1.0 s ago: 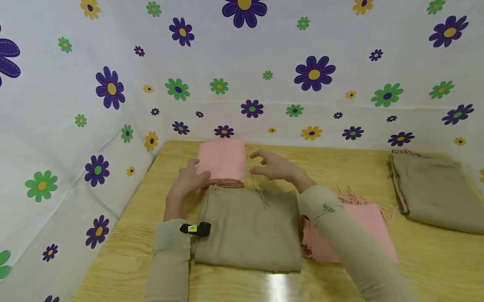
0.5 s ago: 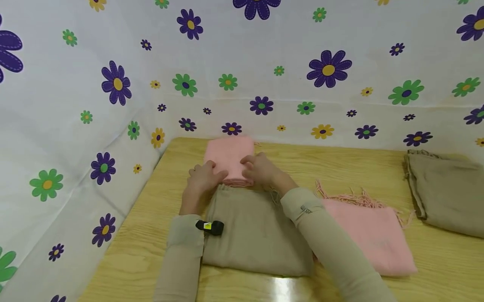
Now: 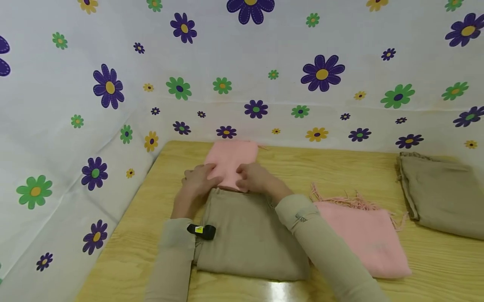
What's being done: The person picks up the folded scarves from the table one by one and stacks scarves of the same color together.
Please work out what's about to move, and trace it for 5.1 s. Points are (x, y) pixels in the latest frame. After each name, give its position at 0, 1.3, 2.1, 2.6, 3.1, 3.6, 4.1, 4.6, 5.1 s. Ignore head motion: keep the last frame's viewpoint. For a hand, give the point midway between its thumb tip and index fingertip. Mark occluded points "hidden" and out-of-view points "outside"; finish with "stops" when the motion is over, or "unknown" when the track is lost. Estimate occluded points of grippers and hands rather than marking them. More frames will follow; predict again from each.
folded pink scarf: (231, 164) (237, 162) (238, 162) (240, 163) (244, 165) (245, 166) (245, 168) (249, 168) (250, 167)
left hand: (213, 168) (214, 167) (218, 166) (219, 165) (221, 165) (215, 160) (216, 160) (220, 158) (222, 158)
right hand: (231, 176) (233, 169) (240, 172) (251, 165) (256, 171) (257, 171) (256, 165) (257, 160) (261, 161)

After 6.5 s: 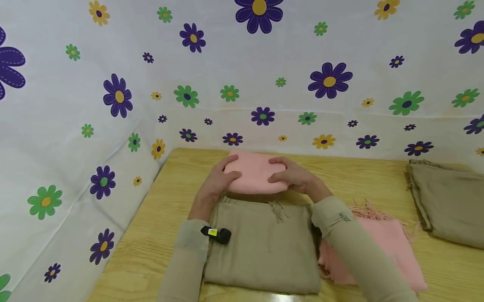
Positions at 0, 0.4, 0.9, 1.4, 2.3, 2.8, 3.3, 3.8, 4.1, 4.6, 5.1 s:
folded pink scarf: (256, 173) (261, 165) (278, 165) (301, 169) (362, 200) (380, 219) (380, 235) (380, 242) (376, 243) (374, 243) (371, 243)
folded pink scarf with fringe: (370, 253) (370, 253) (370, 253) (370, 253) (370, 253) (370, 253) (370, 253) hidden hidden hidden (377, 280)
left hand: (233, 163) (236, 155) (248, 156) (265, 162) (317, 185) (334, 203) (336, 215) (336, 220) (333, 223) (329, 221) (328, 219)
right hand: (259, 169) (265, 164) (284, 164) (309, 168) (367, 187) (380, 207) (379, 223) (381, 230) (378, 232) (377, 230) (374, 229)

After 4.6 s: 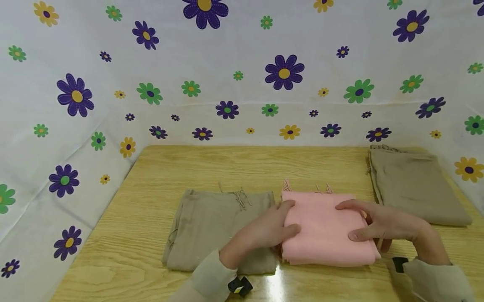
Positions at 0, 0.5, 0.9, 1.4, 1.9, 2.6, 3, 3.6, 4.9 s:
folded pink scarf: (326, 226) (324, 226) (320, 219) (319, 217) (318, 217) (318, 217) (323, 220) stops
folded pink scarf with fringe: hidden (324, 260) (320, 253) (319, 250) (320, 251) (320, 249) (322, 250) hidden hidden
folded beige scarf: (413, 186) (413, 186) (413, 186) (413, 186) (413, 186) (413, 186) (413, 186) (412, 184) (389, 180)
left hand: (287, 208) (287, 207) (283, 199) (282, 198) (282, 197) (283, 200) (297, 195) (361, 179) (338, 171)
right hand: (330, 215) (328, 214) (324, 208) (323, 205) (322, 205) (326, 205) (352, 192) (415, 186) (374, 193)

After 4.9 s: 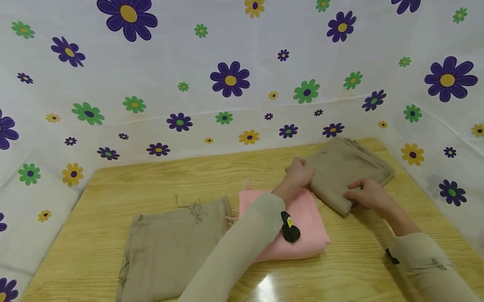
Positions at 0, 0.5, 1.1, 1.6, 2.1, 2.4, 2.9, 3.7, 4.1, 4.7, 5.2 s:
folded beige scarf: (344, 175) (341, 175) (339, 174) (340, 174) (343, 174) (348, 171) (349, 163) (313, 152) (278, 160) (231, 171) (194, 199)
left hand: (298, 171) (306, 178) (297, 170) (307, 176) (306, 170) (310, 165) (308, 157) (266, 147) (235, 154) (190, 166) (154, 195)
right hand: (333, 189) (348, 169) (347, 170) (345, 162) (343, 163) (347, 167) (351, 157) (320, 148) (289, 156) (247, 167) (215, 192)

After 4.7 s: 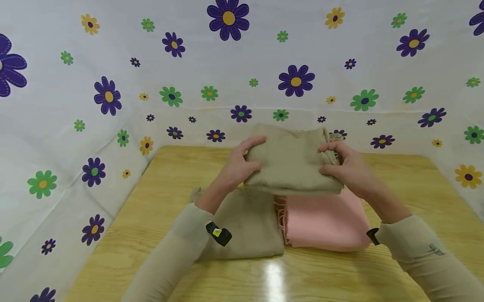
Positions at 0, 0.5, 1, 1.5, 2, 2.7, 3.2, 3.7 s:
folded beige scarf: (293, 160) (259, 179) (233, 200) (230, 219) (230, 219) (235, 203) (237, 199) (241, 199)
folded beige scarf with loose threads: (236, 223) (236, 223) (236, 223) (236, 223) (229, 257) (234, 236) (237, 231) (243, 232)
left hand: (255, 152) (223, 171) (199, 193) (196, 215) (197, 215) (205, 197) (207, 193) (213, 196)
right hand: (306, 159) (275, 176) (253, 197) (246, 218) (250, 218) (253, 204) (254, 202) (267, 227)

